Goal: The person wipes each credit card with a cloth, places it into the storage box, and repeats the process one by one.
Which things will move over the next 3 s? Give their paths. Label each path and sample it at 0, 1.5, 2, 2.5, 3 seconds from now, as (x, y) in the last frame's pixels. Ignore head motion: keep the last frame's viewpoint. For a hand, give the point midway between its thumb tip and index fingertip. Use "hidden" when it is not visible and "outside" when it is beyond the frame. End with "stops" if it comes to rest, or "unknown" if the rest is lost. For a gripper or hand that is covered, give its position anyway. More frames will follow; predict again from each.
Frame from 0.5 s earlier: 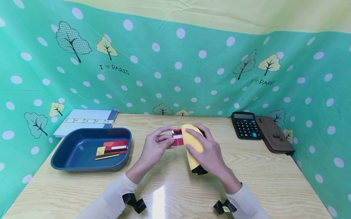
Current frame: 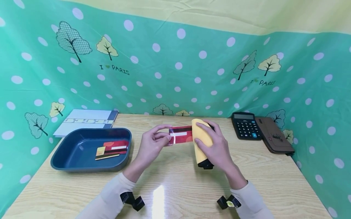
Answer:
red credit card: (181, 135) (110, 137) (114, 143) (114, 142) (115, 147)
yellow and black wiping cloth: (202, 143) (208, 141) (208, 140) (210, 141) (219, 147)
left hand: (169, 133) (94, 133) (100, 139) (100, 136) (102, 133)
right hand: (194, 132) (200, 130) (201, 130) (203, 129) (212, 136)

